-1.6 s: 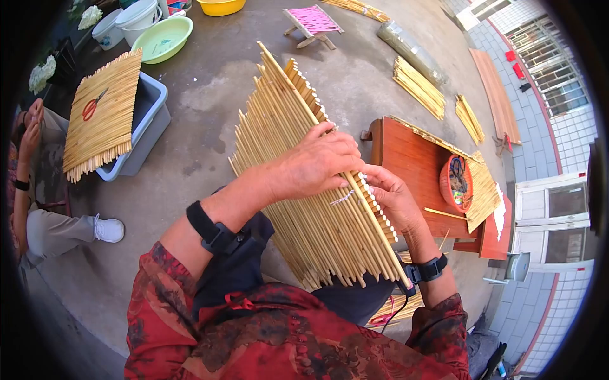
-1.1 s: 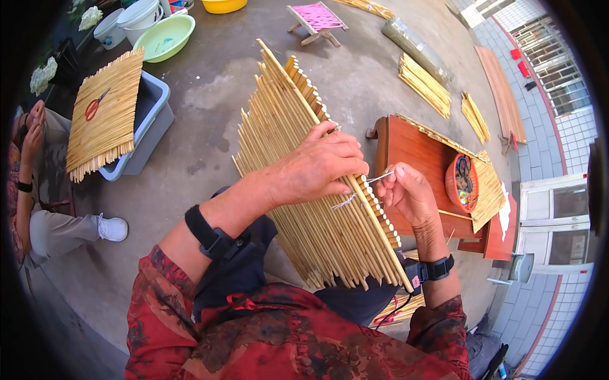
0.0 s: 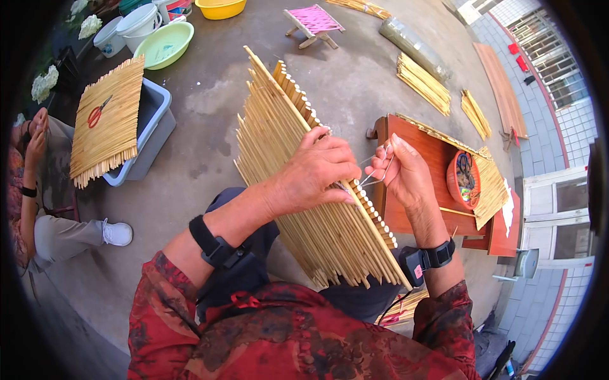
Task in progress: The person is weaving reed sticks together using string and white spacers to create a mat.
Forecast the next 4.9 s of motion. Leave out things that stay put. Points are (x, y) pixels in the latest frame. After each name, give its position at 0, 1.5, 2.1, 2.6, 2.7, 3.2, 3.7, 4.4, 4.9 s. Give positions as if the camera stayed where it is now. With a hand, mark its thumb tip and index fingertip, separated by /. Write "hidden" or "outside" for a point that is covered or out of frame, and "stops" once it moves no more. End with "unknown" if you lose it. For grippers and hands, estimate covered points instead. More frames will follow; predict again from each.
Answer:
woven reed stick mat: (309, 190) (269, 225) (263, 224) (282, 230) (285, 226) (312, 188) (299, 97) (271, 110) (274, 104)
needle with white string: (379, 171) (329, 262) (308, 261) (362, 222) (375, 211) (421, 219) (437, 222) (431, 216) (428, 211)
left hand: (346, 208)/(357, 183) (247, 254)/(261, 248) (249, 257)/(260, 254) (256, 261)/(267, 256) (255, 258)/(266, 253) (241, 162)/(259, 137) (203, 34)/(206, 18) (192, 17)/(194, 10) (202, 27)/(203, 20)
right hand: (396, 139)/(388, 154) (332, 264)/(328, 264) (314, 263)/(312, 265) (367, 219)/(363, 222) (379, 207)/(372, 211) (431, 211)/(424, 210) (449, 219)/(445, 216) (440, 210)/(435, 207) (435, 208)/(431, 203)

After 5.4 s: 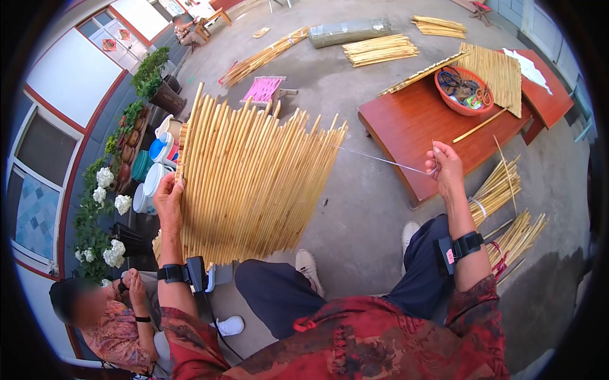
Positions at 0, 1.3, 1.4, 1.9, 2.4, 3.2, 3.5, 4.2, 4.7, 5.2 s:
woven reed stick mat: (249, 182) (273, 239) (279, 244) (283, 259) (275, 258) (273, 255) (270, 256) (262, 256) (280, 233) (273, 233)
needle with white string: (433, 157) (441, 127) (430, 131) (307, 245) (296, 276) (293, 283) (290, 282) (289, 269) (319, 210) (317, 215)
left hand: (180, 182)/(178, 173) (267, 245)/(263, 234) (276, 252)/(277, 242) (286, 290)/(282, 277) (282, 289)/(279, 279) (282, 288)/(280, 277) (281, 288)/(278, 277) (279, 279)/(277, 267) (296, 229)/(297, 216) (289, 229)/(286, 222)

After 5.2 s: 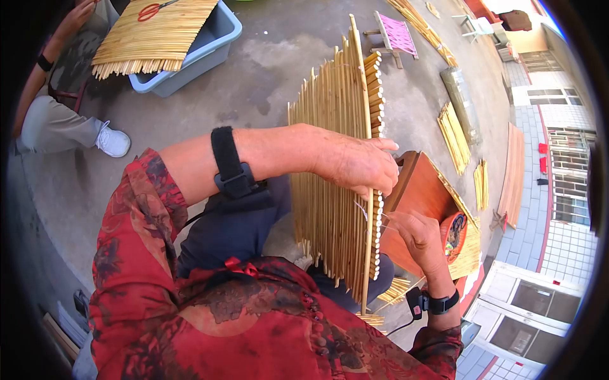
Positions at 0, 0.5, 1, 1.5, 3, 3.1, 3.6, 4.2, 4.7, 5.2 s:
woven reed stick mat: (338, 176) (338, 172) (335, 172) (333, 171) (332, 171) (332, 170) (335, 170) (345, 170) (355, 169) (387, 176)
needle with white string: (384, 218) (381, 220) (378, 220) (373, 222) (370, 221) (370, 220) hidden hidden hidden hidden
left hand: (362, 201)/(372, 196) (359, 205)/(367, 200) (355, 207)/(363, 200) (354, 207)/(362, 200) (354, 202)/(357, 198) (354, 201)/(356, 198) (360, 205)/(365, 201) (371, 198)/(376, 189) (386, 200)/(391, 190) (447, 223)/(450, 208)
right hand: (396, 226)/(392, 215) (395, 232)/(388, 216) (391, 233)/(385, 218) (384, 232)/(379, 218) (380, 228)/(375, 215) (380, 228)/(374, 215) (376, 228)/(374, 218) (386, 226)/(390, 213) (404, 220)/(403, 216) (453, 246)/(453, 240)

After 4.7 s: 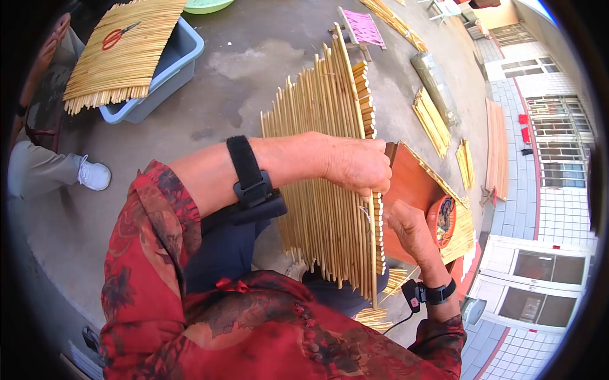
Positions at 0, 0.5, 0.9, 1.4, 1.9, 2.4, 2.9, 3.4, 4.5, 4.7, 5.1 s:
woven reed stick mat: (325, 176) (358, 180) (373, 191) (384, 183) (384, 198) (324, 176) (303, 207) (305, 220) (309, 215) (307, 212) (307, 204)
left hand: (361, 203)/(365, 192) (426, 219)/(427, 203) (425, 240)/(424, 228) (469, 243)/(467, 231) (407, 233)/(416, 228) (327, 206)/(345, 207) (309, 233)/(324, 232) (307, 239)/(324, 236) (310, 244)/(323, 246) (309, 246)/(325, 249) (311, 241)/(327, 244)
right hand: (383, 219)/(381, 215) (436, 238)/(435, 233) (430, 258)/(431, 250) (450, 261)/(448, 254) (418, 259)/(422, 247) (361, 231)/(360, 226) (331, 243)/(333, 236) (327, 249)/(327, 243) (322, 251)/(325, 245) (324, 255)/(331, 251) (338, 257)/(339, 252)

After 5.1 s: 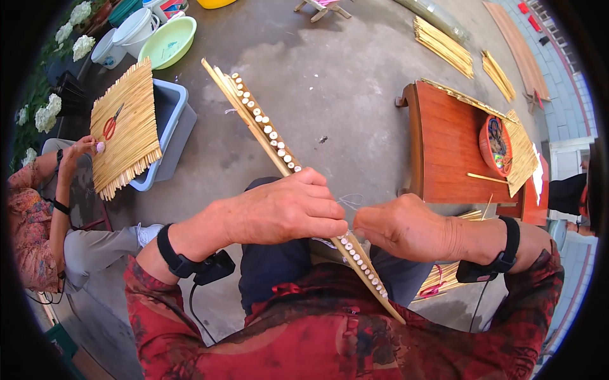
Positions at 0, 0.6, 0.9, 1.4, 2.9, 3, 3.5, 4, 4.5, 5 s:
woven reed stick mat: (304, 192) (312, 185) (310, 181) (308, 178) (303, 183) (303, 183) (305, 182) (308, 178) (325, 160) (342, 149)
needle with white string: (350, 217) (356, 215) (360, 217) (367, 221) hidden hidden (365, 218) (376, 211) (386, 203) (390, 197)
left hand: (323, 227)/(340, 226) (333, 213)/(344, 217) (333, 216)/(345, 218) (336, 218)/(351, 219) (329, 217)/(348, 220) (328, 221)/(347, 224) (323, 214)/(350, 219) (330, 210)/(349, 216) (354, 204)/(373, 203) (367, 191)/(386, 190)
right hand: (365, 234)/(365, 227) (361, 218)/(360, 219) (366, 221)/(367, 217) (379, 221)/(387, 213) (368, 222)/(369, 216) (367, 223)/(372, 218) (382, 214)/(386, 201) (371, 216)/(384, 210) (396, 208)/(404, 200) (395, 199)/(400, 189)

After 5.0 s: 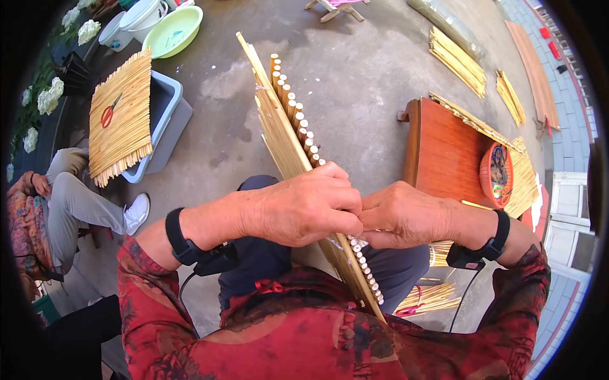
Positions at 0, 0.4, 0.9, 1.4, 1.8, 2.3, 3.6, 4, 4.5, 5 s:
woven reed stick mat: (314, 182) (309, 179) (310, 189) (315, 196) (324, 189) (325, 177) (314, 179) (313, 181) (326, 107) (392, 71)
needle with white string: (361, 235) (365, 230) (364, 227) hidden hidden hidden hidden (348, 203) (328, 22) hidden
left hand: (335, 230)/(354, 233) (335, 228)/(351, 230) (327, 211)/(353, 207) (357, 207)/(370, 199) (373, 202)/(384, 193) (374, 199)/(381, 190) (355, 209)/(365, 198) (349, 189)/(358, 177) (316, 9)/outside outside
right hand: (365, 239)/(374, 229) (384, 237)/(391, 225) (376, 233)/(372, 220) (389, 224)/(387, 214) (403, 212)/(400, 200) (408, 216)/(404, 205) (369, 227)/(375, 205) (375, 211)/(381, 172) (479, 155)/(497, 157) (421, 96)/(440, 95)

